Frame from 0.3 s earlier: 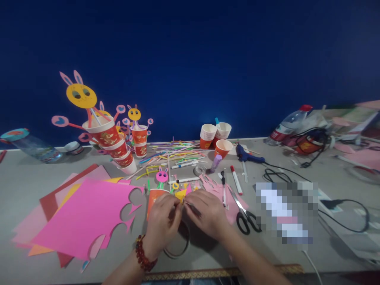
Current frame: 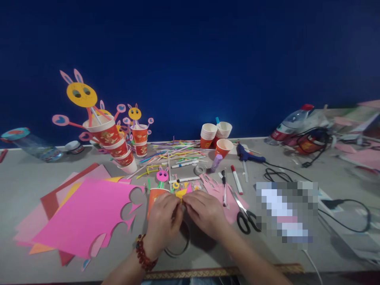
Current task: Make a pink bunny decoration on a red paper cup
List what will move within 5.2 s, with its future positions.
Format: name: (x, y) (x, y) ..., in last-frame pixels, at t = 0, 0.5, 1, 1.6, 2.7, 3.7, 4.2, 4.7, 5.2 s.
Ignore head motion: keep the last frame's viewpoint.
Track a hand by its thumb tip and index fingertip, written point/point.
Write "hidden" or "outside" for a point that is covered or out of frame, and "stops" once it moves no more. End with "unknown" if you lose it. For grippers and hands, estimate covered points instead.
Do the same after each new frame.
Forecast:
red paper cup with pink bunny: (157, 198) (157, 198) (157, 198) (157, 198) (157, 198) (157, 198) (157, 198) (159, 206) (169, 215)
yellow paper paw disc: (181, 197) (181, 198) (182, 198) (182, 199) (180, 202) (183, 214) (187, 208) (192, 193) (204, 196)
yellow paper paw disc: (176, 185) (176, 185) (176, 185) (176, 185) (176, 185) (176, 185) (176, 185) (177, 188) (196, 194)
left hand: (179, 205)/(183, 209) (179, 204)/(181, 210) (180, 204)/(182, 211) (181, 205)/(184, 211) (178, 204)/(181, 208) (182, 205)/(180, 214) (176, 205)/(175, 205) (159, 196)/(146, 179) (169, 209)/(164, 184)
right hand: (188, 203)/(182, 203) (190, 202)/(185, 204) (189, 203)/(185, 206) (188, 206)/(184, 205) (195, 196)/(195, 201) (192, 212)/(186, 217) (195, 205)/(192, 209) (193, 190)/(198, 195) (212, 193)/(213, 196)

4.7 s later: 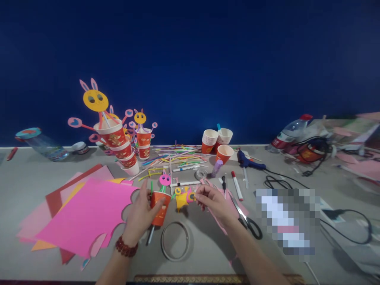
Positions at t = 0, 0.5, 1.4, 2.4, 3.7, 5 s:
red paper cup with pink bunny: (160, 207) (170, 216) (182, 228) (182, 226) (181, 225) (182, 230)
yellow paper paw disc: (192, 196) (204, 198) (180, 184) (179, 185) (178, 187) (181, 189)
yellow paper paw disc: (178, 191) (196, 197) (216, 214) (216, 216) (215, 217) (219, 224)
left hand: (160, 198)/(148, 181) (170, 210)/(166, 186) (186, 220)/(182, 190) (185, 220)/(182, 189) (184, 219)/(182, 189) (184, 226)/(183, 193)
right hand: (194, 193)/(198, 198) (212, 195)/(212, 199) (180, 180)/(184, 180) (179, 180)/(180, 180) (179, 184)/(180, 182) (181, 196)/(178, 190)

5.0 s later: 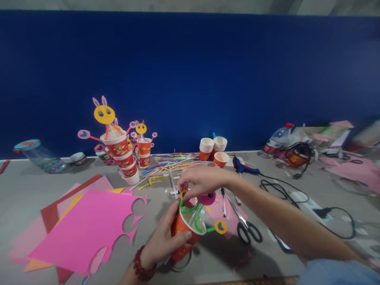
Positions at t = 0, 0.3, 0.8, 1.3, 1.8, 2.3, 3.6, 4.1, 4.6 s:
red paper cup with pink bunny: (187, 234) (187, 234) (182, 221) (173, 208) (181, 221) (178, 213) (181, 218) (181, 218) hidden
yellow paper paw disc: (183, 194) (183, 195) (180, 192) (176, 190) (173, 187) (164, 182) (160, 194) stops
yellow paper paw disc: (221, 227) (220, 227) (203, 214) (187, 202) (191, 213) (195, 224) stops
left hand: (189, 230)/(185, 199) (189, 230)/(185, 199) (186, 225)/(181, 196) (174, 212)/(184, 195) (184, 220)/(180, 193) (177, 207)/(171, 187) (162, 194)/(162, 195) (165, 195)/(163, 193) (165, 197)/(161, 193)
right hand: (185, 200)/(181, 195) (185, 201)/(182, 197) (186, 199)/(180, 185) (194, 207)/(193, 207) (206, 200)/(206, 197) (207, 186)/(206, 182) (181, 225)/(183, 203) (182, 224)/(184, 202) unknown

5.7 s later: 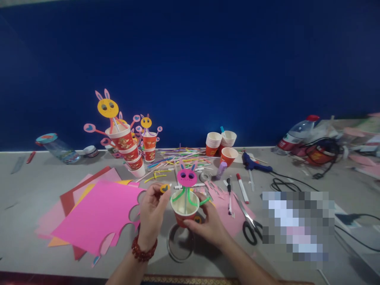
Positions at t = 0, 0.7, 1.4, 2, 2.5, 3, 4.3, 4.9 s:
red paper cup with pink bunny: (185, 212) (184, 212) (173, 207) (174, 208) stops
yellow paper paw disc: (164, 188) (164, 188) (157, 178) (159, 180) (159, 200) (161, 188) stops
yellow paper paw disc: (198, 219) (198, 219) (197, 220) (197, 221) (205, 202) (205, 197) (202, 192) (199, 191)
left hand: (168, 189)/(166, 191) (167, 188)/(165, 189) (174, 201)/(173, 191) (176, 204)/(174, 194) (179, 218)/(174, 197) (179, 213)/(174, 197) stops
right hand: (185, 221)/(191, 194) (185, 220)/(190, 194) (198, 212)/(195, 209) (205, 221)/(201, 221) (214, 207)/(208, 210) (210, 197)/(210, 192) (201, 192)/(203, 192) (199, 191)/(203, 193)

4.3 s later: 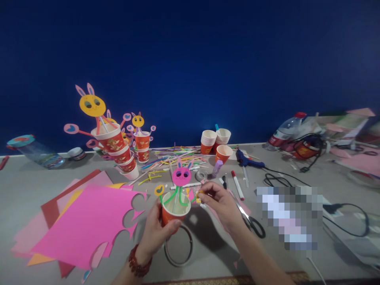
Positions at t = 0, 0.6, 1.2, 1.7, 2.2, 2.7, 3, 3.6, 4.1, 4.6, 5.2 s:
right hand: (199, 194)/(201, 193) (197, 193)/(201, 194) (196, 194)/(200, 176) (196, 192)/(200, 182) (197, 192)/(199, 178) (193, 194)/(195, 198) stops

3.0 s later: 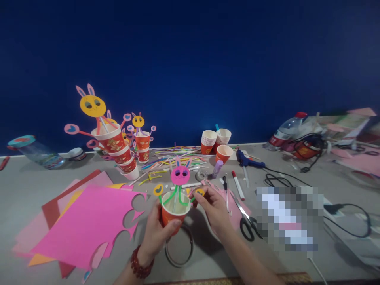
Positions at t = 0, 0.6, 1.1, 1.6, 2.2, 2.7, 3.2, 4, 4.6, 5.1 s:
red paper cup with pink bunny: (175, 212) (176, 213) (175, 212) (174, 212) (175, 213) (174, 212) (175, 210) (175, 209) (171, 205) (172, 205)
left hand: (179, 216)/(173, 198) (180, 219)/(173, 199) (179, 217)/(171, 198) (178, 217)/(171, 198) (178, 215)/(173, 198) (177, 211)/(172, 196) (175, 207)/(174, 196) (175, 207)/(172, 196) (174, 210)/(167, 197) (175, 212)/(169, 194)
right hand: (195, 194)/(196, 198) (197, 193)/(196, 198) (195, 195)/(194, 196) (195, 195)/(196, 199) (194, 196)/(197, 196) (192, 195)/(194, 196) (190, 192)/(191, 195) (191, 187)/(194, 194) (203, 180)/(201, 182) (196, 182)/(196, 188)

